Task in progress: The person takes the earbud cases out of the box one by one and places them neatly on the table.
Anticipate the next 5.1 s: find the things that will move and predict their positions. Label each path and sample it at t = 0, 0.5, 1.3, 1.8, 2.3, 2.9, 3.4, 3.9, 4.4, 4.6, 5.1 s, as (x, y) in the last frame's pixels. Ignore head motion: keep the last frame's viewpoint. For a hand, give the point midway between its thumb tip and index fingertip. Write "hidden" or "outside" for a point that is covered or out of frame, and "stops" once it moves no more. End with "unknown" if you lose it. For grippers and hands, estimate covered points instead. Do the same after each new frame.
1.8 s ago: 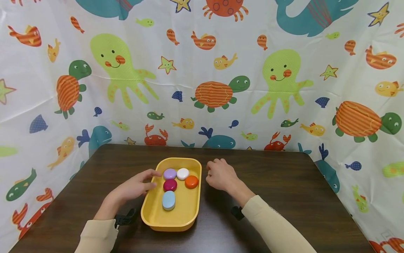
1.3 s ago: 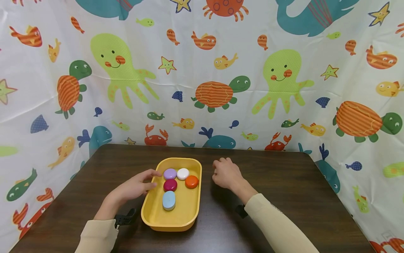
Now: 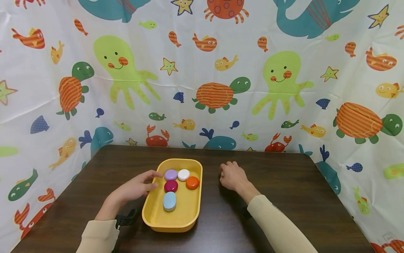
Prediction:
right hand: (209, 172) (209, 173) (205, 175) (204, 178) (203, 174) (195, 171) (183, 172) (171, 180) (160, 195) (158, 199) (157, 208)

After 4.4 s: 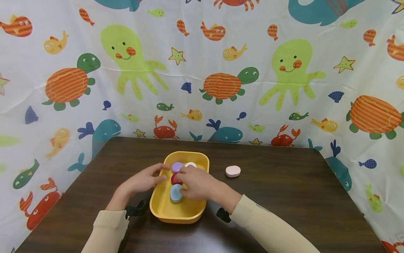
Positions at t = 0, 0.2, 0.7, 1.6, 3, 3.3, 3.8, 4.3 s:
light blue oval earbud case: (176, 193) (176, 193) (175, 196) (172, 195) (179, 179) (183, 176) (195, 167) (208, 162)
right hand: (166, 186) (164, 190) (164, 198) (161, 194) (165, 179) (169, 177) (180, 167) (193, 162)

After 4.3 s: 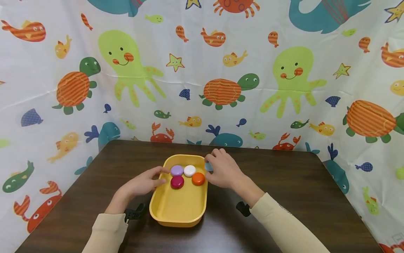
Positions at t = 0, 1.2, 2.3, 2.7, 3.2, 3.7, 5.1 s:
light blue oval earbud case: (208, 167) (237, 161) (245, 168) (243, 170) (243, 172) (243, 171) hidden
right hand: (194, 167) (221, 161) (230, 169) (229, 170) (229, 172) (228, 171) (205, 159)

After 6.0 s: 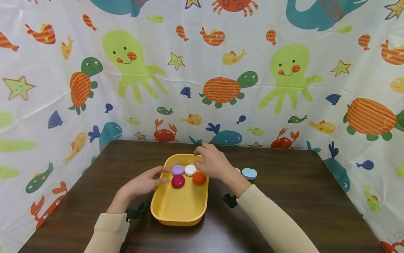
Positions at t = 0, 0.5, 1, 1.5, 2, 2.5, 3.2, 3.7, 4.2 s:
right hand: (183, 159) (176, 164) (174, 170) (174, 174) (173, 172) (172, 175) (171, 176) (174, 171) (181, 168)

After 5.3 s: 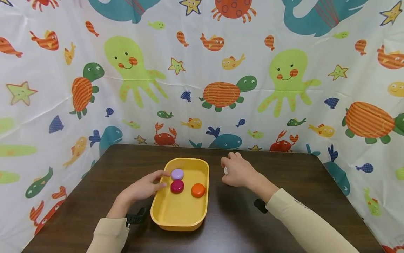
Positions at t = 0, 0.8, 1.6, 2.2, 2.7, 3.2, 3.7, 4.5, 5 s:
white round earbud case: (226, 170) (247, 168) (263, 172) (262, 177) stops
right hand: (210, 172) (232, 169) (247, 172) (246, 177) (246, 179) (243, 168) (229, 163) (206, 163) (194, 169)

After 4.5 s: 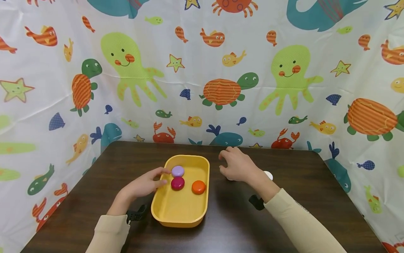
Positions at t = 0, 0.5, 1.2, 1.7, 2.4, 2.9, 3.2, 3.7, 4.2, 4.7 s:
orange round earbud case: (198, 187) (198, 187) (198, 187) hidden hidden hidden (187, 195) (186, 191) (189, 187) (198, 183)
right hand: (207, 164) (195, 170) (182, 182) (177, 188) (176, 191) (175, 193) (175, 195) (171, 192) (173, 189) (183, 184)

